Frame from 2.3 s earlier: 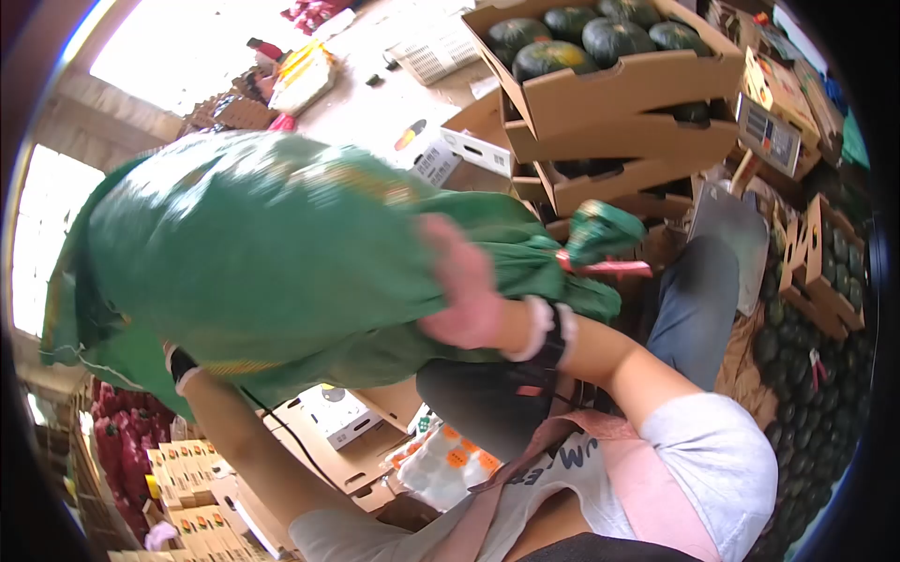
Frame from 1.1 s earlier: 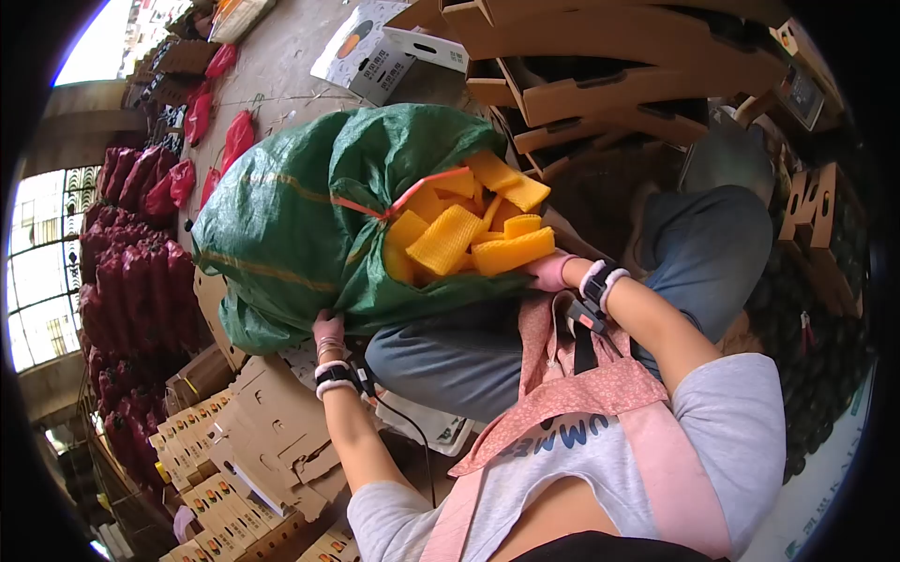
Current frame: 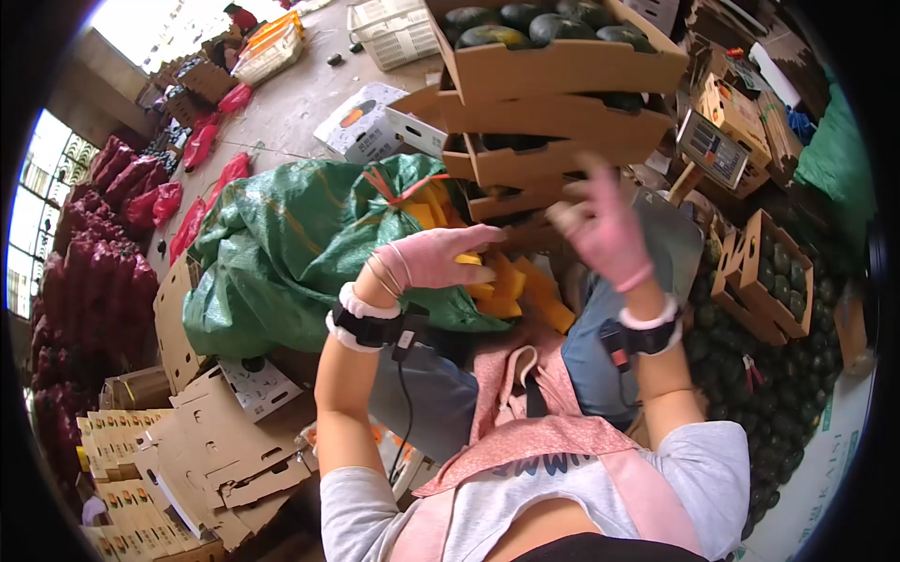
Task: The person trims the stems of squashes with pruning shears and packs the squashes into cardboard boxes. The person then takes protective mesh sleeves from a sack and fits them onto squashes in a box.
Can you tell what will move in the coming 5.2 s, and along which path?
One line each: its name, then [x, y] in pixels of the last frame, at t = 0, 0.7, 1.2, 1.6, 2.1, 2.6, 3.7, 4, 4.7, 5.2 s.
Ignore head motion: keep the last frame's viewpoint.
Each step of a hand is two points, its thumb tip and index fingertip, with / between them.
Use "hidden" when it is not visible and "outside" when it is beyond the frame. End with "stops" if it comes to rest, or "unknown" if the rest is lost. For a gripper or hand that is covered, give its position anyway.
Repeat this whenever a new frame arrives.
cardboard box of squashes: [555, 49] [542, 46] [546, 193] [546, 367] [558, 355] [557, 310] stops
small dark green squash: [520, 17] [520, 9] [530, 119] [534, 341] [557, 278] stops
dark green squash with orange spot: [471, 20] [470, 21] [441, 136] [471, 348] [495, 279] stops
dark green squash: [560, 30] [560, 31] [583, 198] [539, 413] [568, 339] stops
striped dark green squash: [579, 10] [573, 2] [632, 115] [600, 349] [617, 293] stops
green squash with yellow patch: [492, 38] [495, 44] [446, 227] [467, 413] [495, 337] stops
yellow mesh sleeve: hidden hidden hidden hidden hidden hidden [403, 269] [394, 272] [575, 314] [569, 378]
left hand: [480, 274]/[496, 231] [458, 55]/[489, 78] [391, 291]/[411, 204] [450, 445]/[437, 381] [466, 253]/[482, 233] [407, 311]/[413, 296] [406, 269]/[402, 275] [383, 271]/[398, 261] [557, 349]/[553, 318] [545, 370]/[559, 363]
right hand: [567, 206]/[588, 159] [683, 46]/[660, 57] [767, 245]/[737, 220] [640, 434]/[660, 386] [652, 393]/[642, 386] [635, 323]/[644, 292] [554, 396]/[557, 392] [525, 389]/[531, 384] [573, 341]/[592, 335] [583, 389]/[573, 374]

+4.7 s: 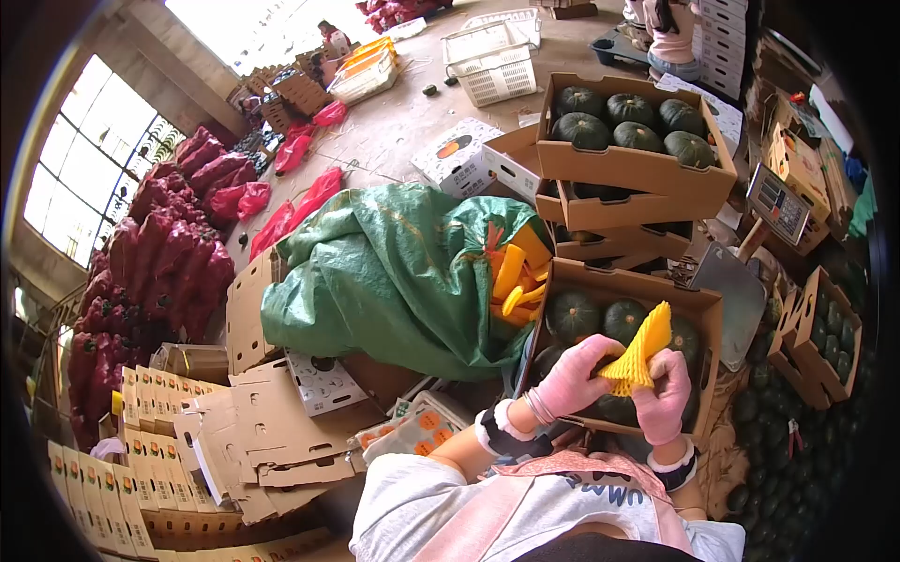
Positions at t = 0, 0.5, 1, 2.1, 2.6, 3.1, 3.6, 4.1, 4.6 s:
small dark green squash: [626, 319] [626, 319] [626, 319] [620, 332] [634, 391] [634, 390] [651, 375] [636, 316] [648, 315]
yellow mesh sleeve: [640, 351] [627, 407] [624, 397] [622, 333] [636, 393] [635, 388] [640, 369] [626, 310] [644, 318]
yellow mesh sleeve: hidden hidden hidden hidden hidden hidden hidden [510, 296] [578, 367]
left hand: [620, 381]/[621, 353] [608, 396]/[620, 393] [612, 405]/[612, 392] [637, 297]/[634, 294] [614, 379]/[617, 369] [606, 357]/[612, 346] [604, 382]/[618, 346] [509, 305]/[497, 291] [580, 409]/[576, 378]
right hand: [635, 375]/[652, 371] [637, 421]/[631, 406] [621, 392]/[622, 379] [641, 323]/[635, 312] [657, 392]/[663, 380] [667, 377]/[672, 372] [620, 411]/[675, 344] [617, 346]/[638, 293] [572, 407]/[592, 386]

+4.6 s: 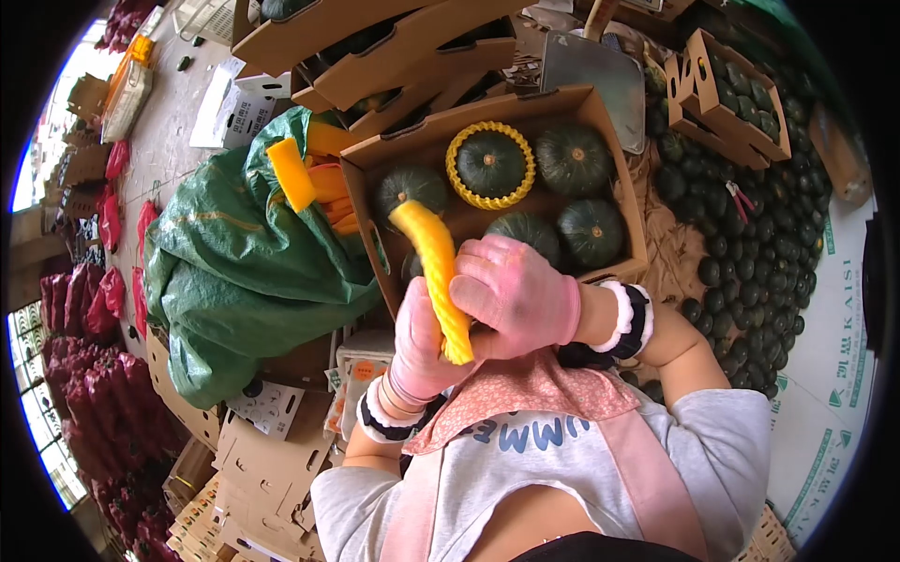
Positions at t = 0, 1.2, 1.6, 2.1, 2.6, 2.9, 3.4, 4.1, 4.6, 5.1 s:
dark green squash with orange spot: [411, 194] [411, 194] [411, 194] [411, 194] [414, 219] [437, 207] [492, 167] [497, 174] [410, 186] [412, 194]
yellow mesh sleeve: [437, 278] [490, 291] [509, 289] [509, 328] [423, 215] [442, 203] [493, 160] [498, 174] [390, 190] [417, 196]
left hand: [474, 322]/[445, 291] [419, 303]/[456, 281] [497, 297]/[481, 289] [476, 367]/[490, 351] [388, 178]/[387, 164] [407, 171]/[402, 153] [443, 132]/[444, 128] [491, 217]/[465, 126] [289, 179]/[295, 164] [323, 170]/[319, 168]
right hand: [460, 336]/[468, 298] [524, 286]/[507, 275] [496, 286]/[485, 257] [517, 314]/[504, 301] [434, 188]/[426, 194] [468, 176]/[464, 162] [526, 112]/[534, 118] [540, 153]/[530, 127] [410, 237]/[399, 132] [460, 223]/[459, 172]

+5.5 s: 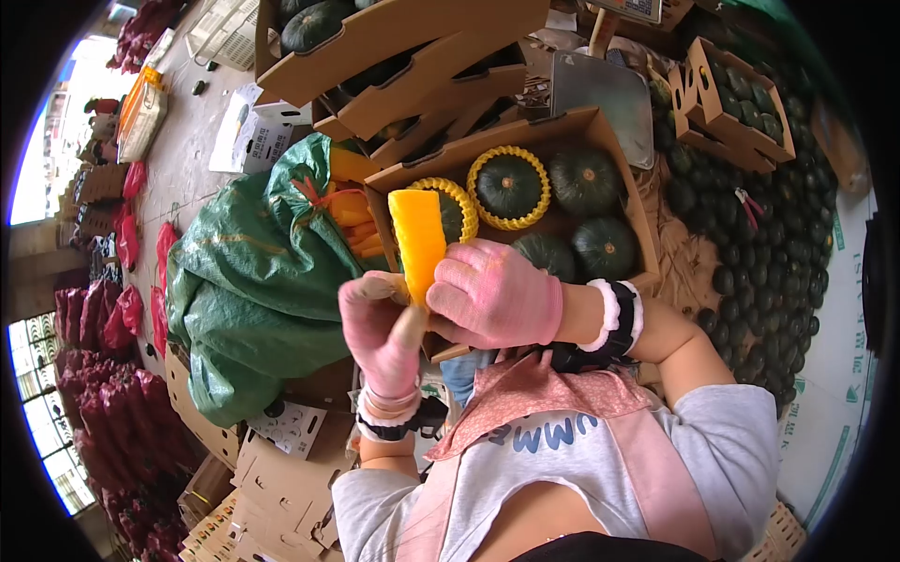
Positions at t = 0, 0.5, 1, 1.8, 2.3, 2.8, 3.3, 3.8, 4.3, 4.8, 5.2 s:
dark green squash: [543, 257] [543, 257] [543, 257] [543, 257] [543, 257] [537, 287] [516, 175] [520, 173] [522, 170] [579, 213] [538, 277]
yellow mesh sleeve: [450, 211] [450, 211] [450, 211] [450, 211] [450, 211] [450, 211] [450, 211] [450, 211] [450, 211] [450, 211] [402, 217]
yellow mesh sleeve: [418, 242] [463, 277] [462, 287] [513, 331] [565, 303] [542, 284] [512, 170] [518, 176] [519, 174] [555, 216] [540, 292]
left hand: [421, 308]/[382, 282] [463, 330]/[429, 287] [447, 306]/[445, 284] [504, 371]/[515, 340] [536, 287]/[530, 276] [516, 239]/[512, 228] [459, 149]/[454, 142] [471, 148]/[451, 137] [521, 211]/[479, 142] [491, 195]/[482, 149] [473, 224]/[461, 175]
right hand: [439, 329]/[442, 299] [470, 344]/[478, 292] [509, 260]/[489, 254] [516, 294]/[500, 291] [602, 279]/[590, 290] [569, 263]/[551, 268] [535, 120]/[534, 117] [558, 140]/[559, 122] [563, 147]/[539, 127] [573, 265]/[572, 156] [549, 310]/[517, 241]

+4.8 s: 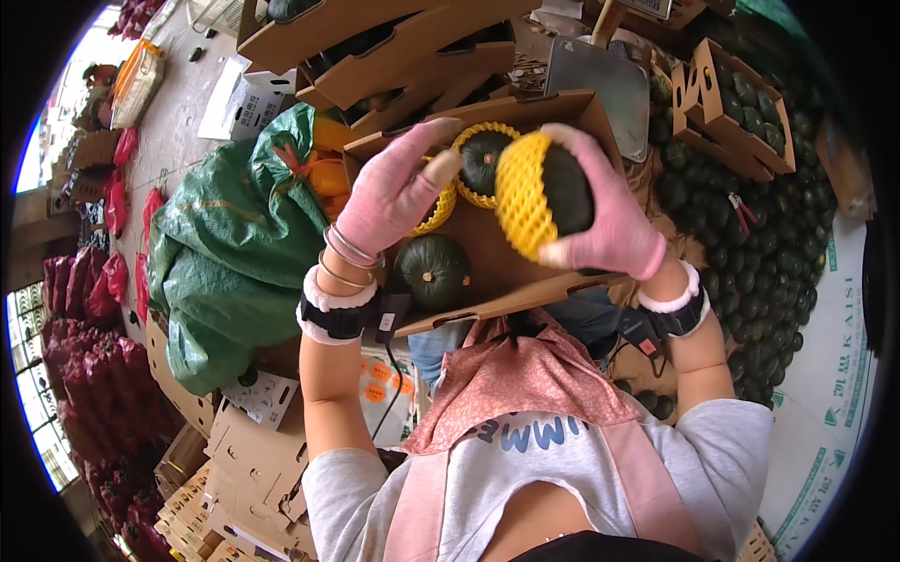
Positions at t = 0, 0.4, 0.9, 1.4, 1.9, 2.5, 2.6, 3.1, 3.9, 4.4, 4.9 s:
dark green squash with orange spot: [429, 201] [407, 180] [389, 192] stops
dark green squash: [553, 194] [510, 259] [510, 247] stops
striped dark green squash: [569, 165] [569, 165] [569, 165] [564, 153] [445, 157] [445, 157] [445, 157] [445, 157] [445, 157] [452, 167] [496, 160]
yellow mesh sleeve: [436, 208] [375, 189] [384, 197] stops
yellow mesh sleeve: [526, 195] [510, 274] [510, 249] stops
yellow mesh sleeve: hidden hidden hidden [358, 203] [306, 211] [441, 241] [450, 235] [483, 279] [464, 358] [448, 152] [496, 157]
left hand: [460, 169]/[456, 122] [448, 200]/[440, 149] [299, 172]/[301, 163] [373, 219]/[358, 205] [307, 220]/[295, 199] [439, 279]/[435, 244] [445, 275]/[437, 240] [475, 305]/[463, 272] [405, 362]/[436, 313] [404, 146]/[401, 144] [440, 124]/[441, 128]
right hand: [543, 248]/[550, 135] [518, 293]/[492, 220] [539, 214]/[547, 141] [560, 185]/[548, 108] [402, 255]/[423, 229] [459, 262]/[462, 238] [465, 233]/[478, 220] [487, 271]/[467, 234] [509, 355]/[479, 355] [482, 122]/[484, 114] [530, 109]/[525, 114]

